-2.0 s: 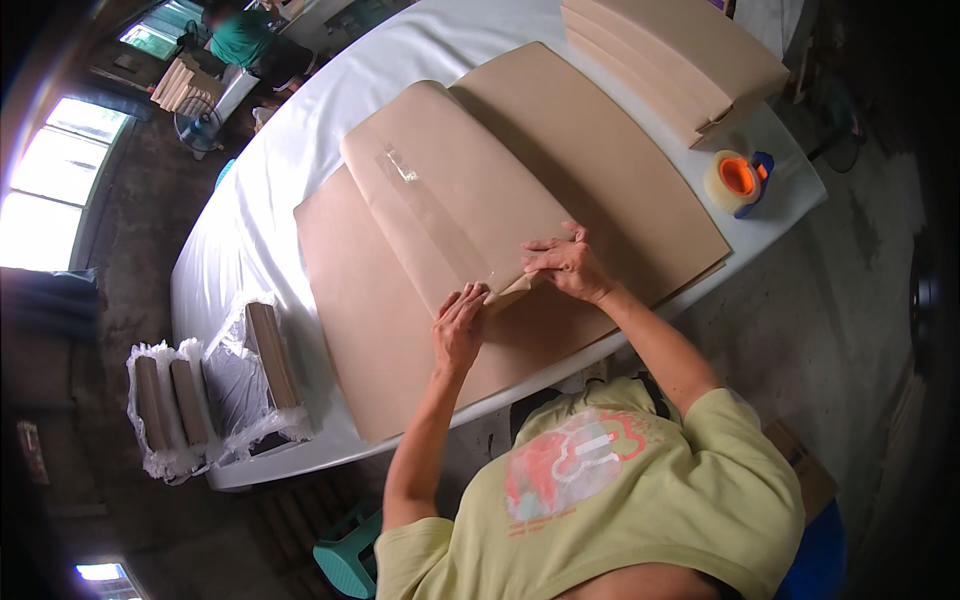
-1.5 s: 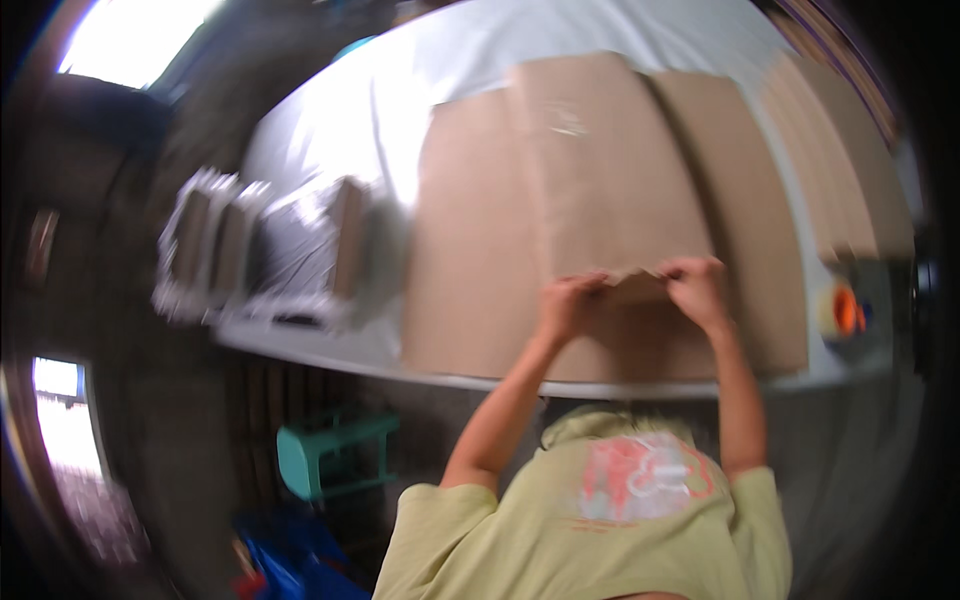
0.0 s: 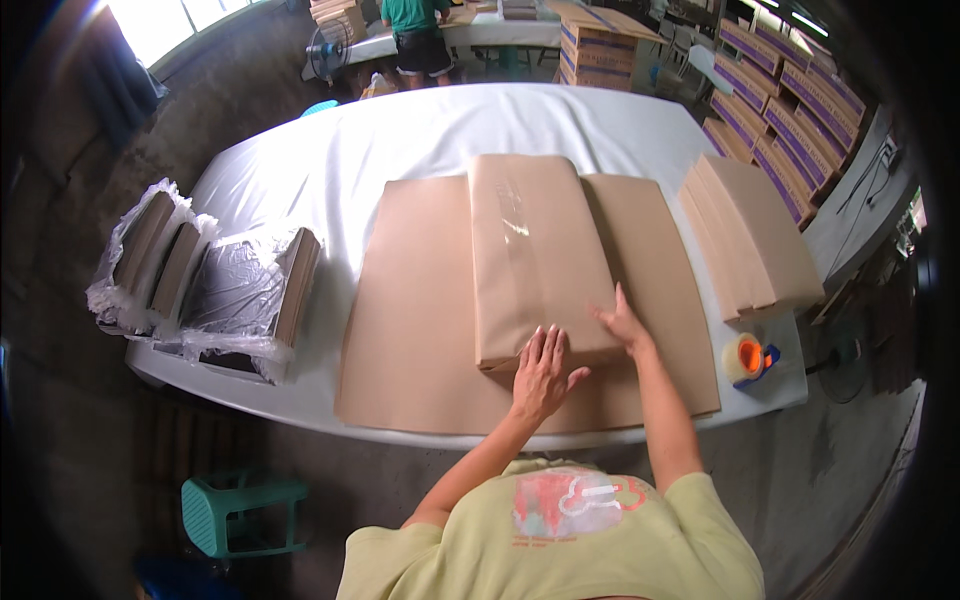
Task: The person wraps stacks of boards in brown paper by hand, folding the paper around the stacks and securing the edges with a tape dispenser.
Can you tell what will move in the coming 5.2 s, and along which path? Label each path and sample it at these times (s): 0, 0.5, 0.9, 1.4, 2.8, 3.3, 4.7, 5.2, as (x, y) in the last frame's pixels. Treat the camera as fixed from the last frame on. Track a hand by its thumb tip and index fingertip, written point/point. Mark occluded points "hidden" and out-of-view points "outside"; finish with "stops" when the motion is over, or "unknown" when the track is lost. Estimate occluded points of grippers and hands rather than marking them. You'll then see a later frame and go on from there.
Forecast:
brown paper-wrapped stack of boards: (542, 258) (521, 254) (524, 255) (521, 247) hidden (511, 257) stops
blue and orange tape dispenser: (749, 358) (749, 358) (749, 358) (749, 358) (724, 339) (552, 295) (550, 319) (547, 320)
left hand: (582, 370)/(559, 332) (532, 361)/(505, 331) (535, 360)/(508, 330) (509, 352)/(478, 324) unknown
right hand: (584, 309)/(621, 286) (525, 374)/(542, 338) (556, 249)/(579, 221) (574, 289)/(580, 260) (739, 360)/(738, 314) (576, 306)/(538, 284) (561, 324)/(536, 311) (553, 324)/(535, 312)

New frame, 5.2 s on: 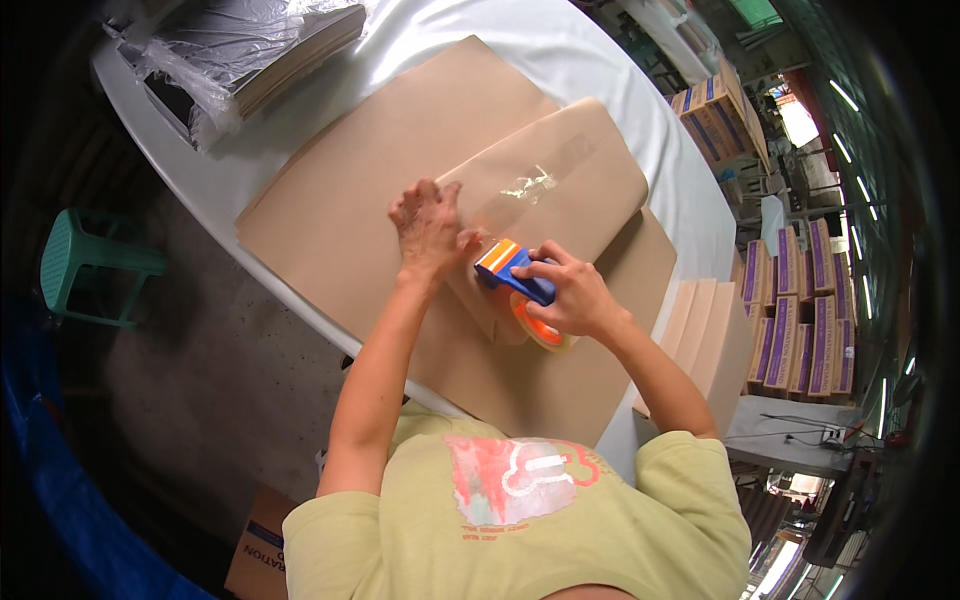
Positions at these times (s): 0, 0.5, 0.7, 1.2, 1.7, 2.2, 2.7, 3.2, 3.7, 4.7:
brown paper-wrapped stack of boards: (533, 202) (533, 202) (533, 202) (533, 202) (533, 202) (533, 202) (545, 208) (543, 206) (495, 202) (511, 234)
blue and orange tape dispenser: (525, 292) (521, 294) (534, 297) (537, 308) (584, 343) (629, 448) (595, 432) (611, 439) stops
left hand: (477, 240)/(456, 182) (403, 185)/(351, 172) (443, 198)/(418, 166) (494, 329)/(501, 233) (475, 322)/(495, 231) (503, 322)/(502, 240) (473, 229)/(444, 182) (476, 199)/(451, 190) (490, 166)/(504, 138) (434, 176)/(451, 169)
right hand: (530, 303)/(522, 276) (529, 301)/(520, 273) (531, 301)/(523, 276) (539, 302)/(518, 270) (573, 327)/(565, 308) (610, 437)/(600, 440) (609, 434)/(616, 418) (561, 329)/(545, 325) (327, 265)/(321, 226) (569, 289)/(558, 276)

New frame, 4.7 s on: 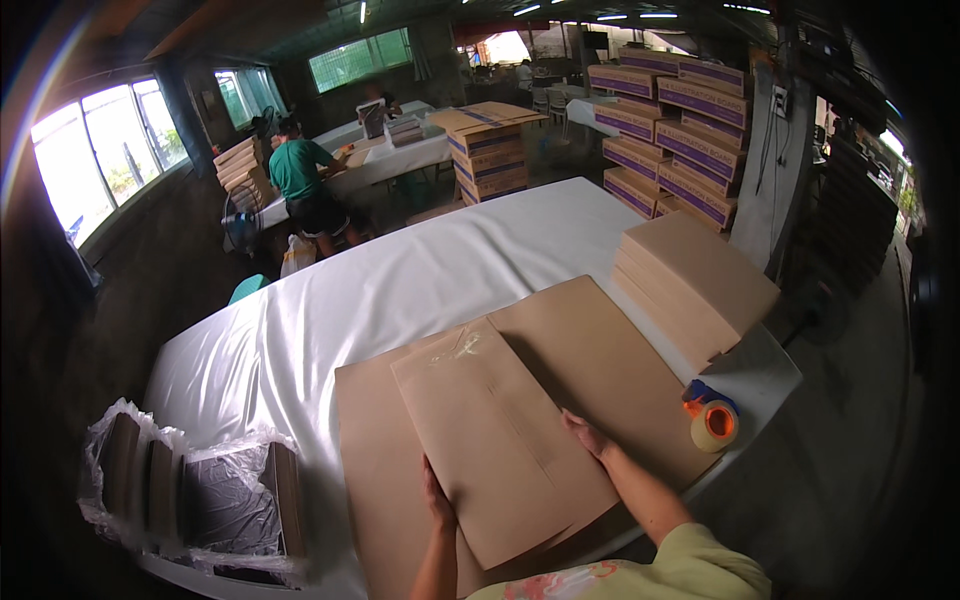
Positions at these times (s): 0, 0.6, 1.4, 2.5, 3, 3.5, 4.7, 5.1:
brown paper-wrapped stack of boards: (498, 442) (486, 439) (477, 434) (492, 437) (492, 444) (490, 438) (493, 435) (491, 426)
left hand: (426, 473)/(429, 453) (461, 526)/(415, 490) (500, 531)/(454, 522) (446, 494)/(451, 493) (543, 582)/(543, 580) (490, 455)/(474, 431) (505, 507)/(502, 478) (499, 504)/(498, 476)
right hand: (567, 409)/(554, 409) (582, 465)/(569, 413) (566, 522)/(551, 495) (548, 498)/(552, 503) (588, 522)/(593, 530) (499, 450)/(489, 417) (541, 501)/(515, 478) (550, 490)/(522, 470)

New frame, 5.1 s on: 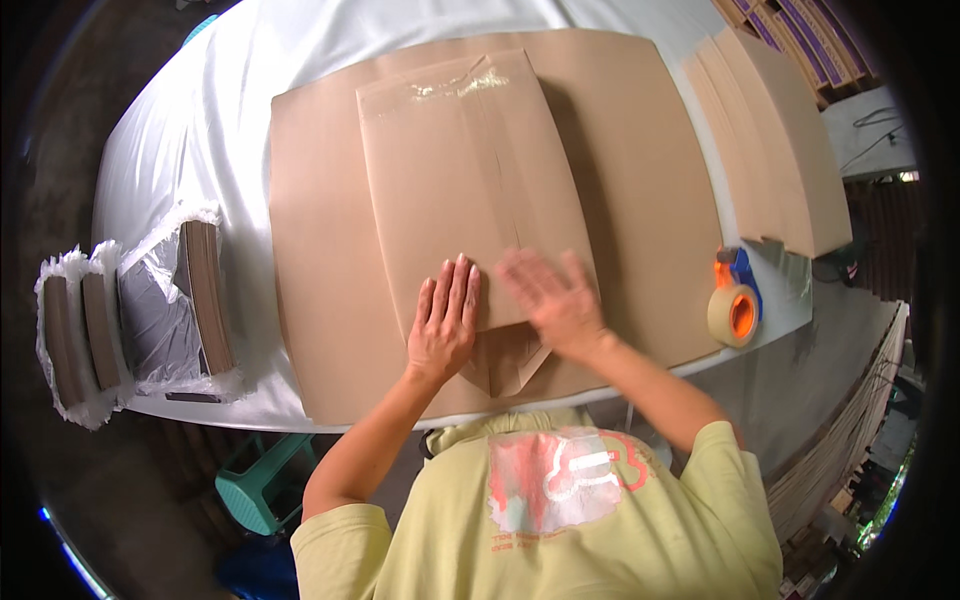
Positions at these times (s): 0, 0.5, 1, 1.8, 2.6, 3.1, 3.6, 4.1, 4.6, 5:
brown paper-wrapped stack of boards: (474, 195) (476, 193) (483, 199) (488, 209) (482, 203) (482, 200) (471, 204) (480, 208) (478, 194) (466, 204)
blue and orange tape dispenser: (735, 301) (735, 301) (735, 301) (735, 301) (735, 301) (735, 301) (735, 301) (735, 301) (725, 283) (720, 285)
left hand: (463, 310)/(470, 269) (463, 310)/(478, 273) (457, 310)/(474, 269) (429, 305)/(451, 269) (443, 305)/(441, 298) (446, 302)/(433, 293) (520, 339)/(490, 287) (545, 345)/(514, 278) (556, 306)/(490, 266) (523, 263)/(452, 268)
right hand: (532, 305)/(503, 269) (566, 298)/(531, 271) (569, 302)/(553, 274) (516, 304)/(498, 299) (515, 300)/(512, 293) (504, 298)/(527, 274) (500, 275)/(537, 230) (667, 288)/(672, 273) (739, 298)/(756, 266) (727, 310)/(728, 263)

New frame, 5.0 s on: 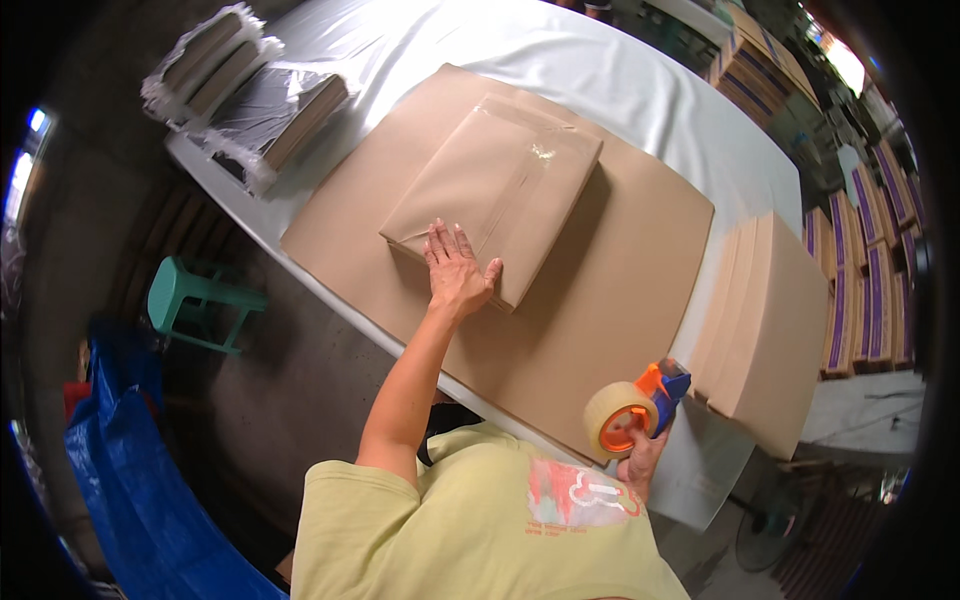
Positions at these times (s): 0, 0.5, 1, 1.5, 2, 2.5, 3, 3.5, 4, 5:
blue and orange tape dispenser: (636, 408) (510, 268) (432, 213) (490, 260) (484, 257) (480, 260) (481, 260) (484, 261) (490, 263) (569, 315)
left hand: (494, 259)/(450, 226) (478, 230)/(471, 205) (410, 210)/(457, 215) (431, 200)/(440, 215) (403, 198)/(419, 214) (438, 222)/(412, 212) (408, 211)/(380, 213) (463, 258)/(459, 220) (484, 250)/(473, 206) (499, 295)/(475, 225)
right hand: (628, 427)/(655, 392) (530, 289)/(517, 228) (457, 230)/(426, 188) (510, 278)/(481, 241) (501, 266)/(489, 247) (500, 264)/(486, 246) (498, 264)/(487, 245) (501, 264)/(486, 244) (501, 259)/(489, 239) (587, 313)/(574, 291)

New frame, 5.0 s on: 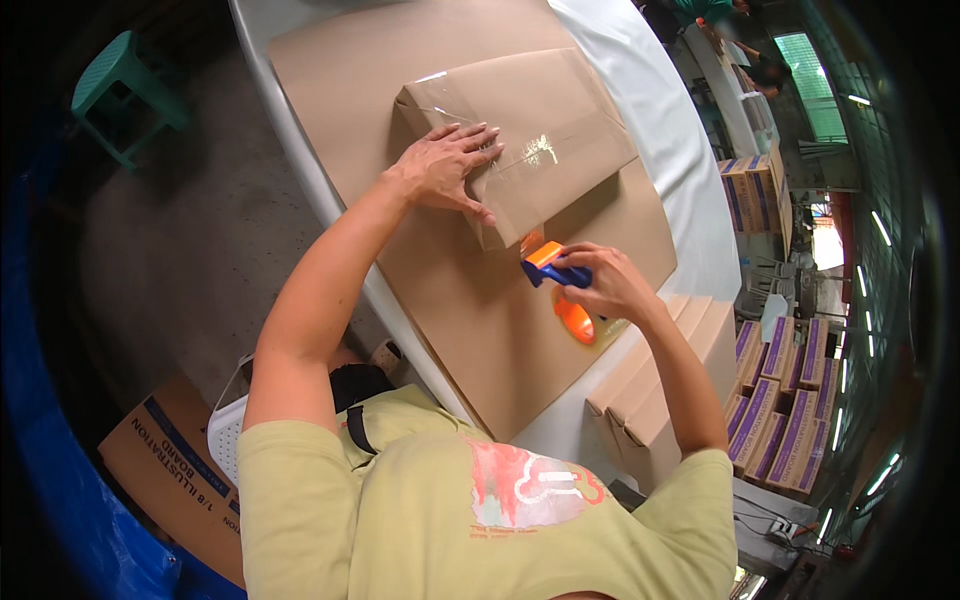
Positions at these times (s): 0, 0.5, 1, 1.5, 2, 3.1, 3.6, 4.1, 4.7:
brown paper-wrapped stack of boards: (516, 142) (516, 142) (516, 142) (516, 142) (516, 142) (681, 27) (657, 47) (669, 45) (566, 115)
blue and orange tape dispenser: (570, 288) (568, 244) (560, 448) (563, 459) (592, 468) stops
left hand: (487, 226)/(500, 145) (501, 216)/(503, 143) (524, 243)/(535, 186) (498, 210)/(514, 163) (398, 61)/(390, 50) outside outside outside (459, 79)/(458, 84)
right hand: (570, 294)/(562, 266) (559, 246)/(561, 245) (584, 443)/(567, 423) (572, 474)/(570, 459) (584, 381)/(592, 369) (848, 253)/(807, 190) (723, 35)/(715, 66) (748, 88)/(718, 95) (519, 200)/(580, 206)

